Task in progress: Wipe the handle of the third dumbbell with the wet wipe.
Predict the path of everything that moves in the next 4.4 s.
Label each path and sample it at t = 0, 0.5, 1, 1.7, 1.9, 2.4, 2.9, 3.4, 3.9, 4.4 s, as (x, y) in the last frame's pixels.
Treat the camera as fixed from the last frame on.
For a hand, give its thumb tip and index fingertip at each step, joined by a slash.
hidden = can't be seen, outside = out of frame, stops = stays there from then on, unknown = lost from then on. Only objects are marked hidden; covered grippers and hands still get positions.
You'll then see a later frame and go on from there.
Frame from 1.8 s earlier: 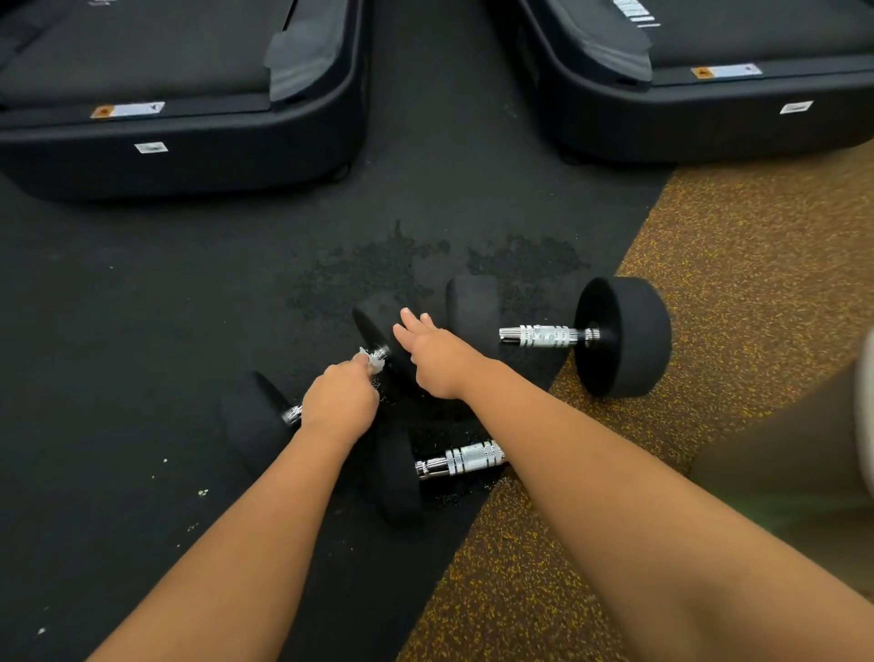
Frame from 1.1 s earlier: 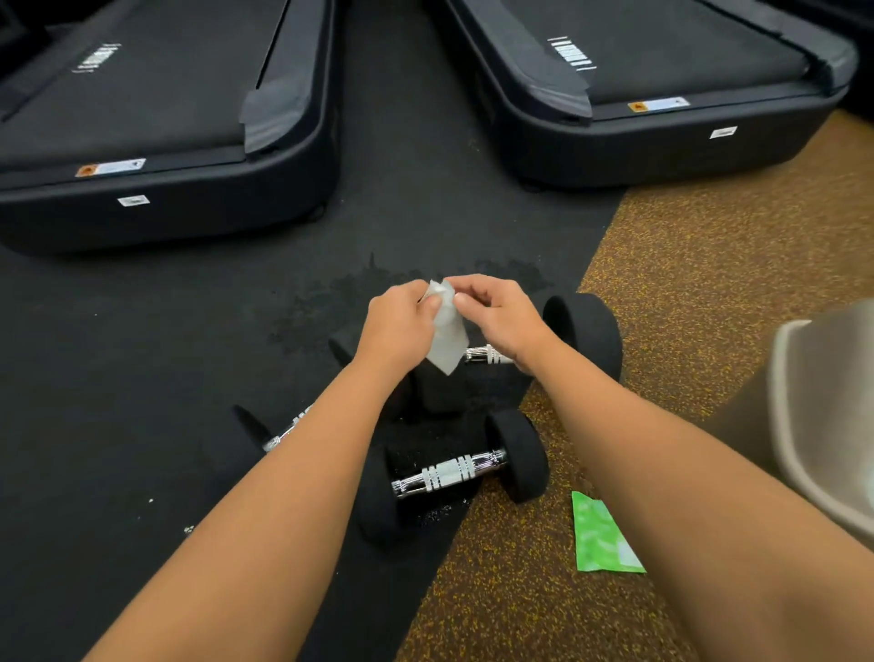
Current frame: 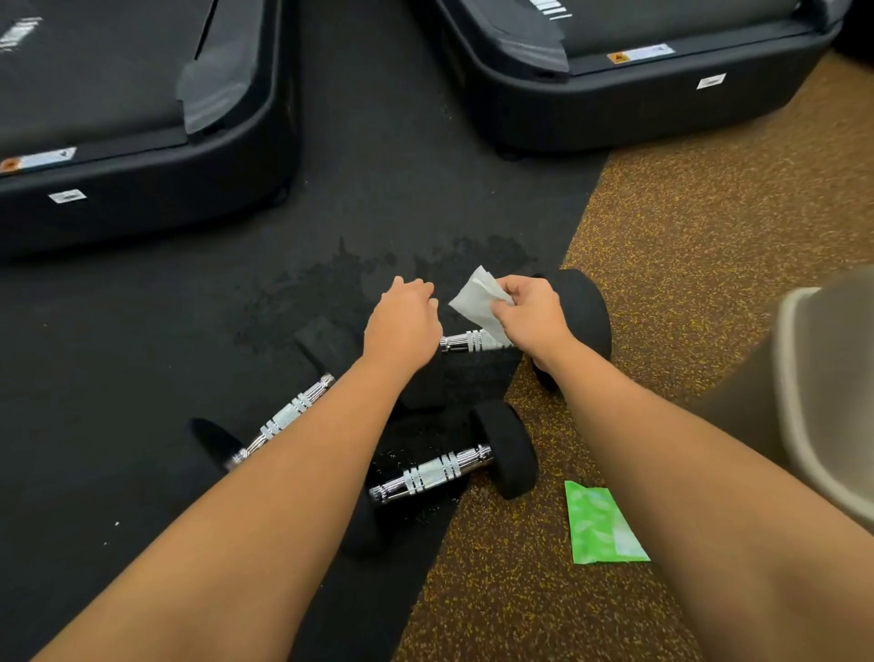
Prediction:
white wet wipe: (482, 302) (473, 305) (462, 333) (459, 335) (477, 334) stops
left hand: (427, 295)/(428, 291) (439, 313)/(421, 286) stops
right hand: (502, 305)/(481, 296) (493, 310)/(472, 296) (465, 366)/(444, 341) (469, 362)/(450, 327) (458, 362)/(443, 328) (461, 363)/(443, 332) (477, 366)/(454, 338) stops

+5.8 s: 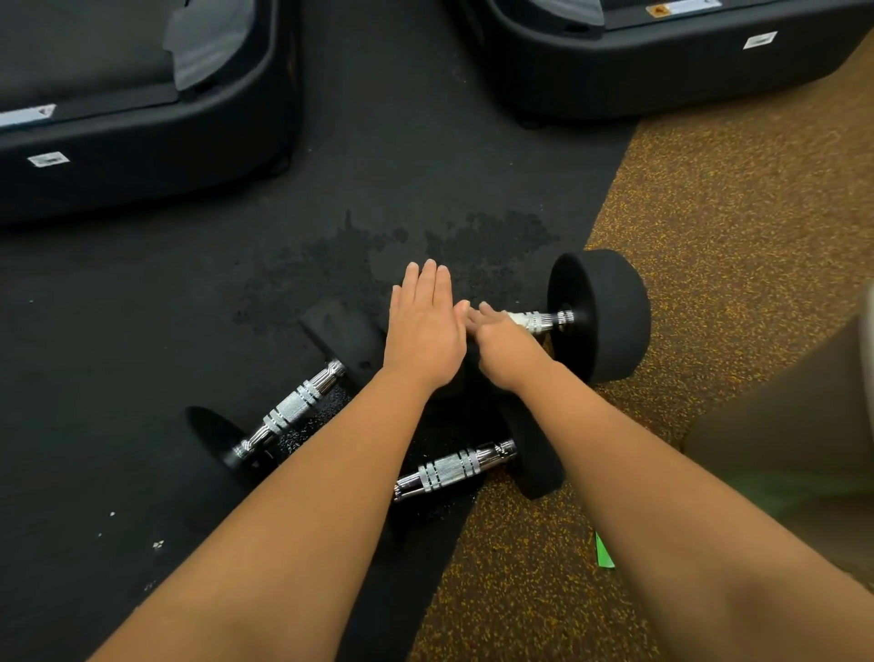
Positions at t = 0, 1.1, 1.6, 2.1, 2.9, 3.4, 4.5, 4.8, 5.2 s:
right hand: (483, 350)/(459, 318) (498, 364)/(464, 324) (492, 351)/(470, 324) (493, 349)/(473, 328) (482, 335)/(474, 315) (481, 344)/(462, 315) (487, 356)/(459, 317) (500, 351)/(471, 313) (505, 358)/(470, 330)

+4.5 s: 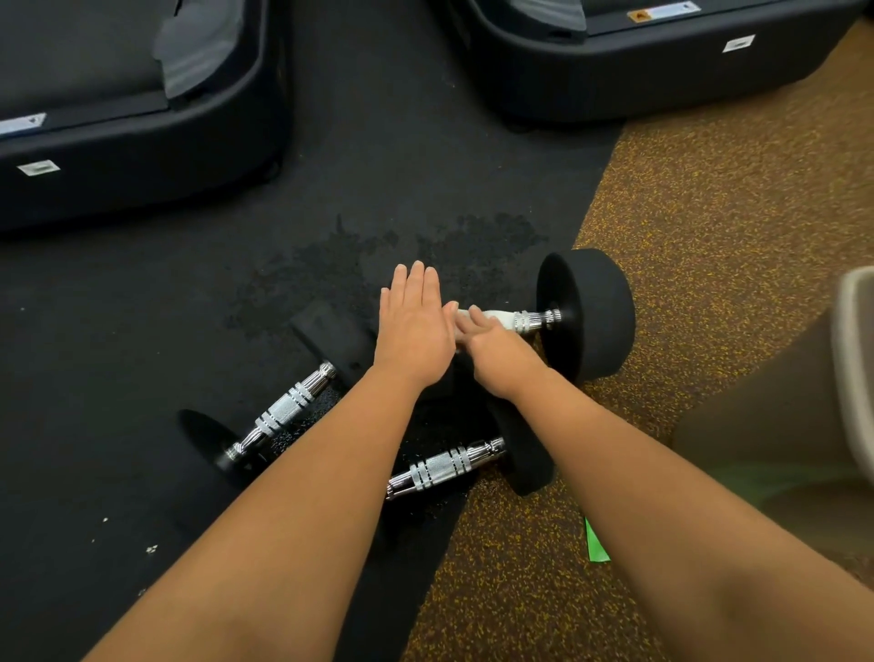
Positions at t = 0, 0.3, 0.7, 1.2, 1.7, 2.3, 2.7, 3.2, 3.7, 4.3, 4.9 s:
white wet wipe: (492, 321) (487, 320) (487, 321) (499, 312) (488, 325) (485, 327) (485, 327) (500, 310) (501, 310) (484, 327) (502, 301)
left hand: (445, 300)/(425, 267) (447, 301)/(425, 267) (447, 301)/(425, 268) (446, 302)/(426, 267) (446, 301)/(426, 266) (447, 300)/(425, 267) (446, 300)/(424, 266) (446, 301)/(426, 266) (446, 302)/(426, 268) (447, 302)/(425, 266) (451, 296)/(433, 287)
right hand: (476, 355)/(448, 317) (489, 350)/(460, 313) (494, 356)/(460, 330) (485, 351)/(456, 332) (486, 362)/(453, 324) (507, 357)/(464, 323) (498, 360)/(458, 322) (481, 344)/(458, 325) (474, 339)/(453, 321) (497, 351)/(457, 328) (517, 291)/(495, 295)

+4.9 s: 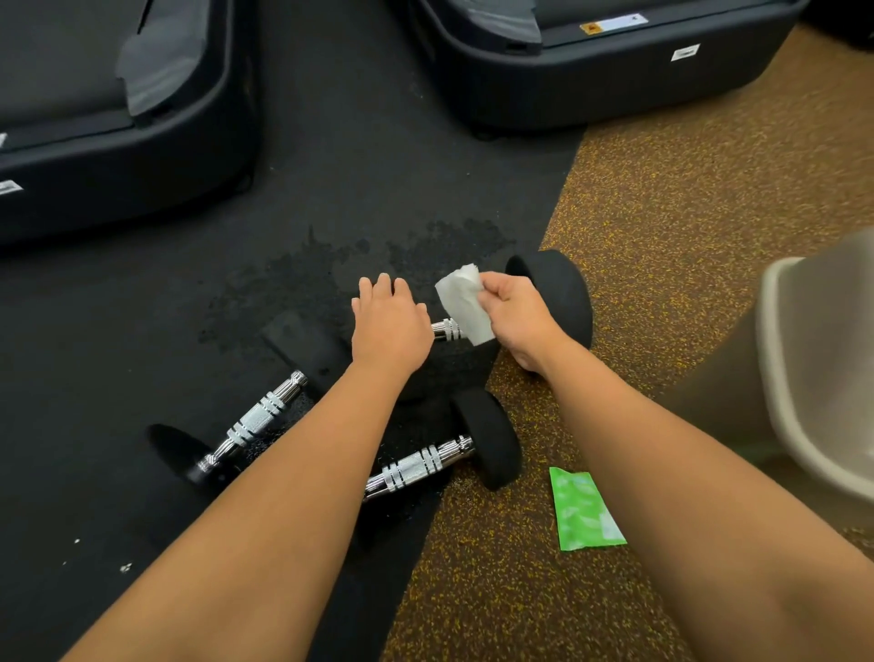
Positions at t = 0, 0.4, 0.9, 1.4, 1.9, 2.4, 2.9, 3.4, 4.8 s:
white wet wipe: (464, 303) (497, 266) (506, 270) (492, 283) (497, 316) (503, 312) (498, 314) (495, 320) (503, 313)
left hand: (415, 301)/(398, 292) (486, 273)/(486, 301) (511, 288)/(501, 250) (474, 297)/(481, 265) (471, 327)/(488, 297) (500, 332)/(507, 306) (480, 324)/(484, 314) (476, 335)/(488, 316) (487, 315)/(493, 307)
right hand: (478, 293)/(457, 298) (500, 281)/(484, 290) (535, 255)/(499, 267) (540, 272)/(526, 251) (537, 277)/(541, 255) stops

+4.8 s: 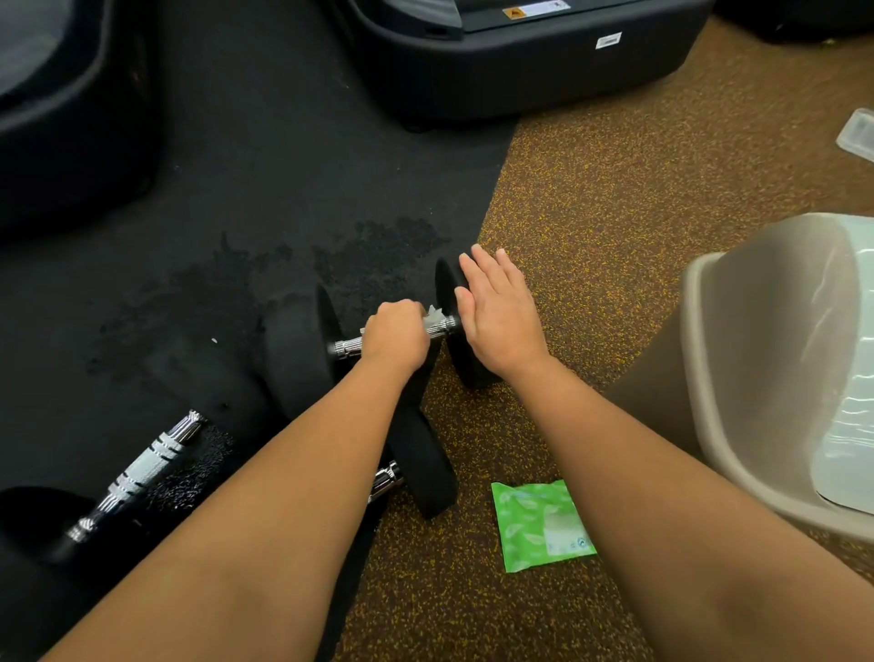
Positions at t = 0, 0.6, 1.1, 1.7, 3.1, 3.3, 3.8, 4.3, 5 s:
left hand: (415, 325)/(422, 315) (405, 329)/(412, 314) (422, 346)/(441, 317) (410, 345)/(433, 309) (401, 349)/(419, 331) (410, 342)/(419, 326) (419, 344)/(437, 323) (406, 352)/(433, 314) (415, 348)/(432, 322)

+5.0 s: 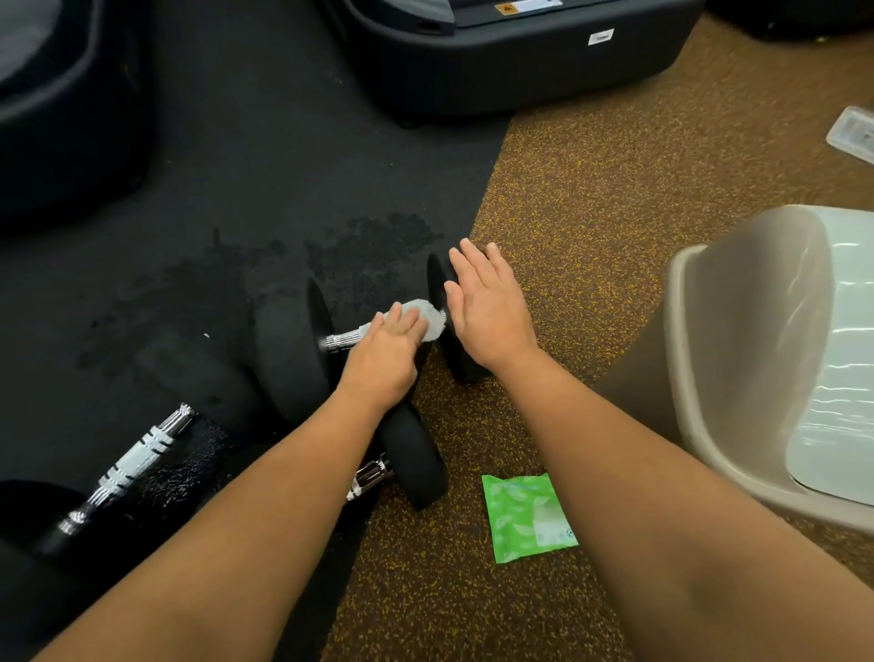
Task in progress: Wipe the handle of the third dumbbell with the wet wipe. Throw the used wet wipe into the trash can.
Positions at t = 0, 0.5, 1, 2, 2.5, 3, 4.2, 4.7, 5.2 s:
white wet wipe: (423, 319) (424, 312) (430, 305) (415, 311) (428, 311) (421, 317) (451, 304) (507, 278) (785, 260)
left hand: (406, 342)/(423, 316) (428, 345)/(439, 315) (431, 323)/(434, 312) (400, 328)/(411, 308) (432, 335)/(434, 307) (439, 345)/(440, 320) (440, 298)/(454, 286) (482, 234)/(501, 218) (798, 181)/(825, 155)
right hand: (451, 280)/(458, 251) (451, 279)/(459, 250) (450, 278)/(459, 252) (451, 279)/(460, 252) (449, 277)/(459, 250) (451, 278)/(458, 253) (481, 305)/(454, 243) (503, 266)/(481, 236) (773, 225)/(791, 209)

